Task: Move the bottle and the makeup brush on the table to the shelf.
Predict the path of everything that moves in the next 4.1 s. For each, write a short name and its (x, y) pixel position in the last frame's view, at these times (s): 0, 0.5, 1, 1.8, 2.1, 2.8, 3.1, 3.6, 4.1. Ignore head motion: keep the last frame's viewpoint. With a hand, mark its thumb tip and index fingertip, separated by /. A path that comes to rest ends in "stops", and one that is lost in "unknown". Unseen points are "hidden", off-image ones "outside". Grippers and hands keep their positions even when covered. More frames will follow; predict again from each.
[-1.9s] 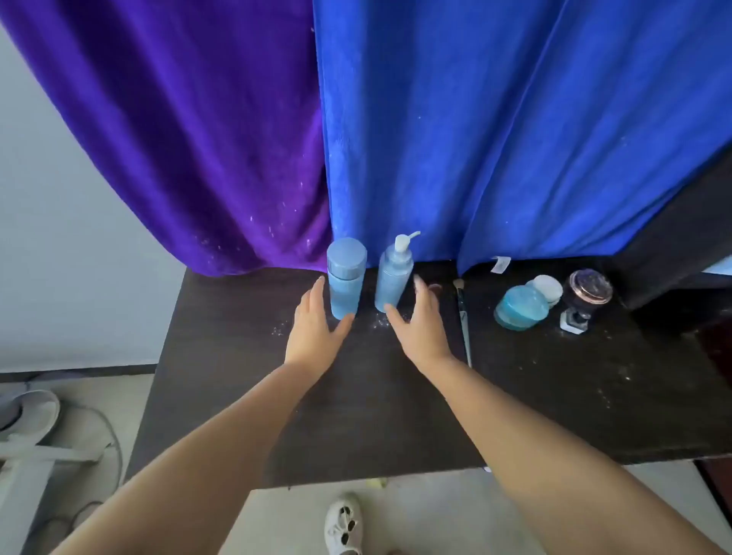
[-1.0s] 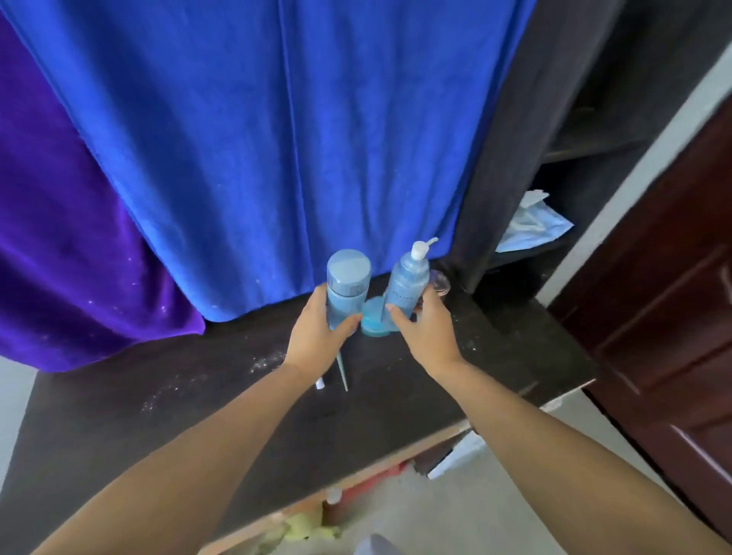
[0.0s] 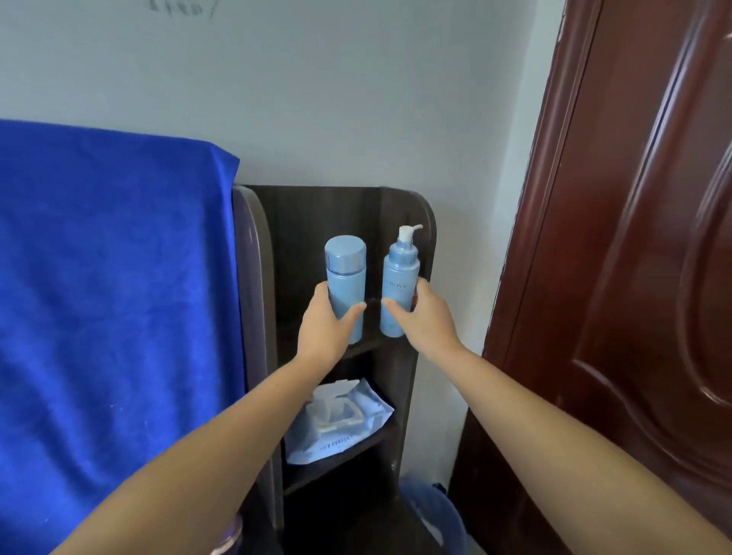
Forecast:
tall blue capped bottle: (345, 288) (340, 279) (346, 272) stops
blue pump bottle: (399, 286) (377, 278) (374, 271) stops
teal cream jar: outside outside outside outside outside outside (242, 496) (327, 303) (321, 305)
small square bottle with black cap: outside outside outside outside outside outside (317, 451) (378, 312) (371, 312)
left hand: (364, 302)/(338, 282) (350, 292)/(329, 276) (354, 296)/(333, 283) (232, 506)/(236, 480) outside outside (273, 518)/(232, 463) (352, 313)/(308, 291) (342, 313)/(288, 288)
right hand: (383, 297)/(399, 283) (365, 289)/(378, 278) (369, 297)/(380, 283) (298, 484)/(287, 476) outside outside/(207, 553) (306, 470)/(311, 437) (371, 319)/(375, 307) (370, 321)/(375, 302)

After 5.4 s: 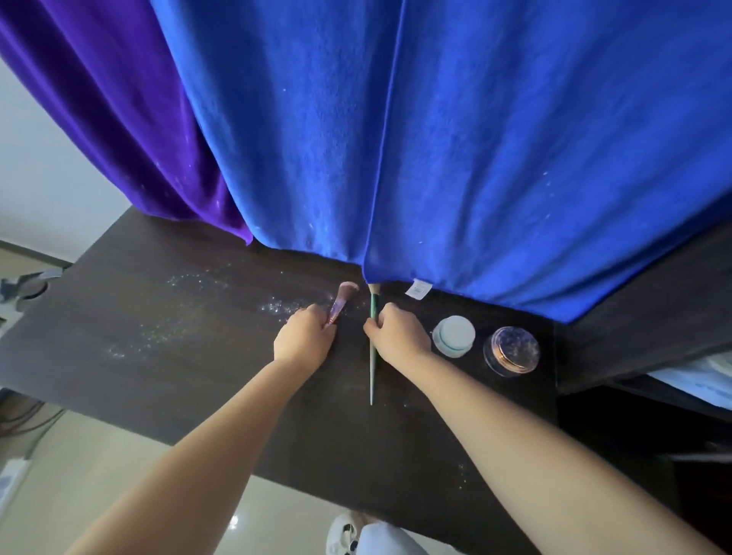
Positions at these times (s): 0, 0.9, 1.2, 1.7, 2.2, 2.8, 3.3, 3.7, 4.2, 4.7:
white-handled makeup brush: (335, 311) outside outside outside stops
green-handled makeup brush: (373, 340) outside outside outside stops
small white cream jar: (453, 336) (453, 336) (453, 336) (453, 336) (456, 336) (587, 342) outside outside outside outside
clear jar with rose-gold lid: (511, 351) (511, 351) (511, 351) (511, 351) (503, 347) (709, 412) outside outside outside outside
left hand: (328, 322)/(322, 325) outside outside (693, 310)/(677, 319) (471, 351)/(451, 307) (613, 378)/(612, 304) outside outside outside outside/(691, 323)
right hand: (370, 318)/(381, 324) outside outside outside (489, 359)/(535, 325) (701, 456)/outside outside outside outside outside

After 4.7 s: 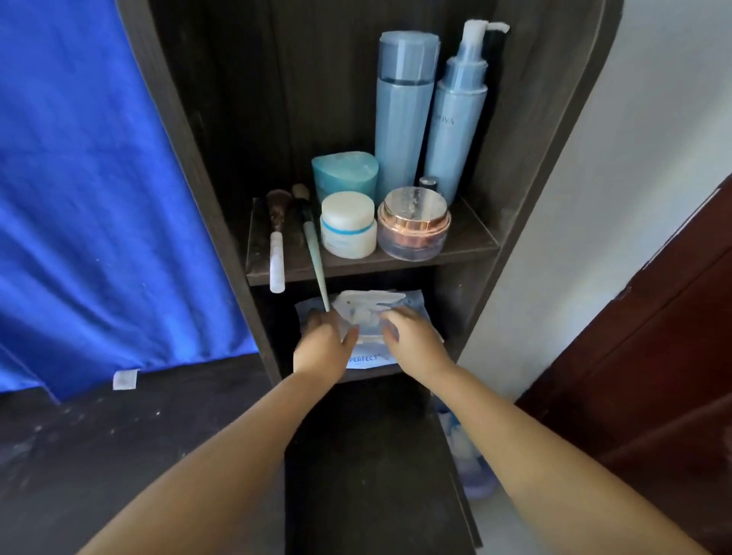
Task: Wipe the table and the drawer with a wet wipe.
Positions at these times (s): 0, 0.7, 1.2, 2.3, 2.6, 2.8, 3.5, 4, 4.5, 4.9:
white wet wipe: hidden (377, 306) (261, 498) (231, 493) (162, 549) (258, 455) (145, 481) (138, 454) (192, 395) (262, 375)
left hand: (352, 325)/(331, 313) (335, 318)/(333, 322) (233, 473)/(237, 485) (48, 544)/(56, 509) (38, 547)/(56, 509) (38, 549)/(57, 511) (34, 550)/(56, 515) (37, 548)/(59, 515) stops
right hand: (385, 324)/(378, 315) (393, 290)/(387, 291) (259, 455)/(253, 460) (204, 496)/(230, 455) outside/(144, 554) (239, 457)/(260, 423) (127, 495)/(124, 454) (122, 465)/(121, 427) (171, 405)/(184, 371) (242, 379)/(259, 356)

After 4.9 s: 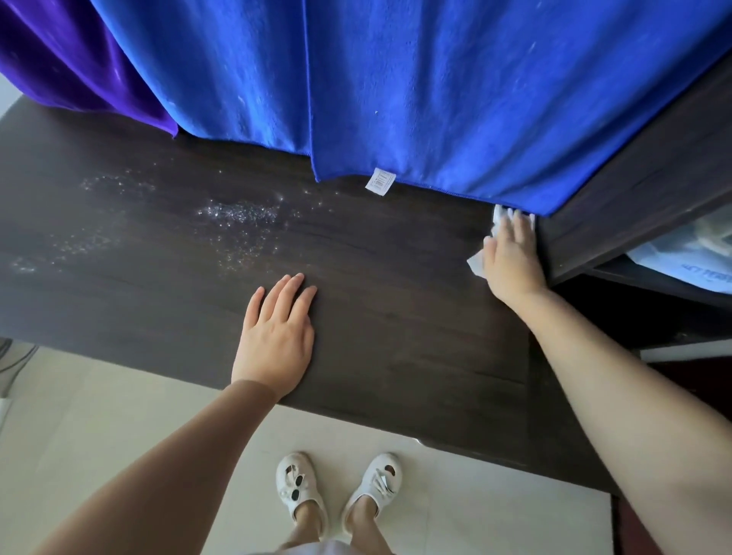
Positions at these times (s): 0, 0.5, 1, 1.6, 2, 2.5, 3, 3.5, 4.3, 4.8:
white wet wipe: (503, 238) (488, 300) (501, 395) (316, 338) (166, 315) (307, 260) (410, 270) (309, 246) (398, 249) (250, 192)
left hand: (303, 316)/(305, 291) (305, 317)/(304, 292) (303, 315)/(304, 287) (119, 282)/(131, 256) stops
right hand: (487, 234)/(499, 214) (471, 308)/(482, 277) (477, 395)/(498, 368) (305, 339)/(313, 296) (131, 331)/(153, 286) (285, 257)/(314, 229) (395, 261)/(427, 249) (292, 250)/(300, 215) (382, 246)/(410, 230) (233, 192)/(240, 157)

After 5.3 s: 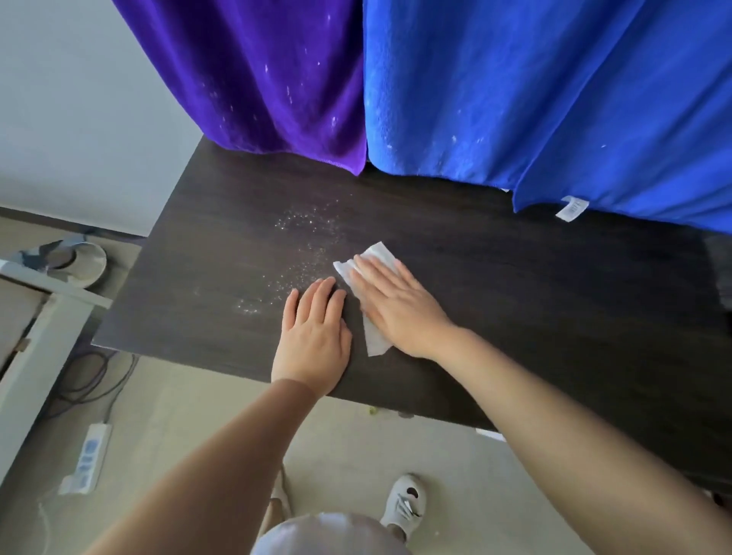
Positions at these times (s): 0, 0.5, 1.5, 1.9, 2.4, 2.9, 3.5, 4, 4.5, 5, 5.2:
white wet wipe: (371, 291) (305, 301) (227, 305) (355, 267) (451, 276) (313, 225) (200, 194) (209, 185) (155, 312) (159, 323) (331, 320)
left hand: (338, 320)/(335, 299) (186, 299)/(195, 278) (102, 248)/(145, 251) (148, 251)/(146, 243) (153, 253)/(148, 246) (152, 254)/(148, 247) (154, 253)/(149, 246) (141, 247)/(150, 243) (87, 259)/(144, 262) (97, 259)/(139, 261) (154, 286)/(152, 260)
right hand: (365, 297)/(354, 260) (288, 302)/(307, 262) (222, 318)/(204, 278) (342, 267)/(372, 236) (439, 266)/(470, 252) (304, 231)/(304, 198) (184, 200)/(181, 164) (200, 190)/(191, 160) (155, 330)/(135, 306) (148, 345)/(151, 306) (314, 320)/(333, 285)

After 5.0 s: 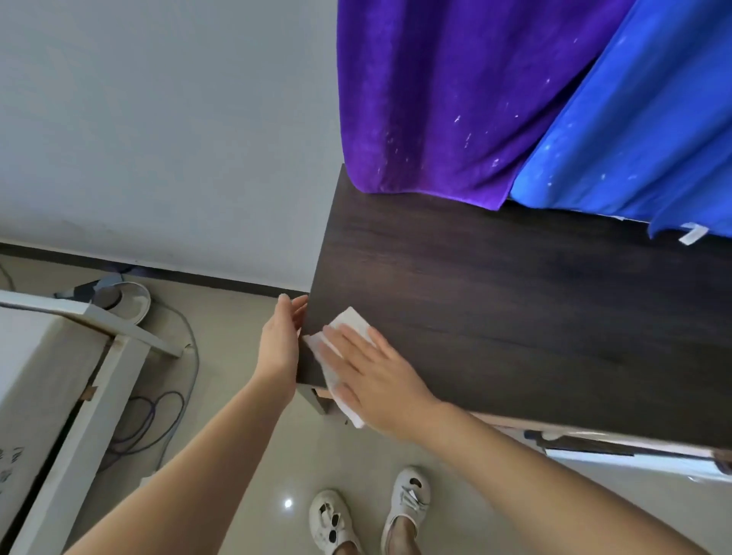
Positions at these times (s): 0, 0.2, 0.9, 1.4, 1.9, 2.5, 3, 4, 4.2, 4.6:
white wet wipe: (342, 357) (506, 345) outside outside outside outside outside outside outside outside
left hand: (289, 296)/(319, 297) (339, 320)/(326, 295) (656, 392)/(633, 362) outside outside outside outside outside outside outside
right hand: (339, 379)/(327, 340) (495, 346)/(494, 312) outside outside outside outside outside outside outside outside

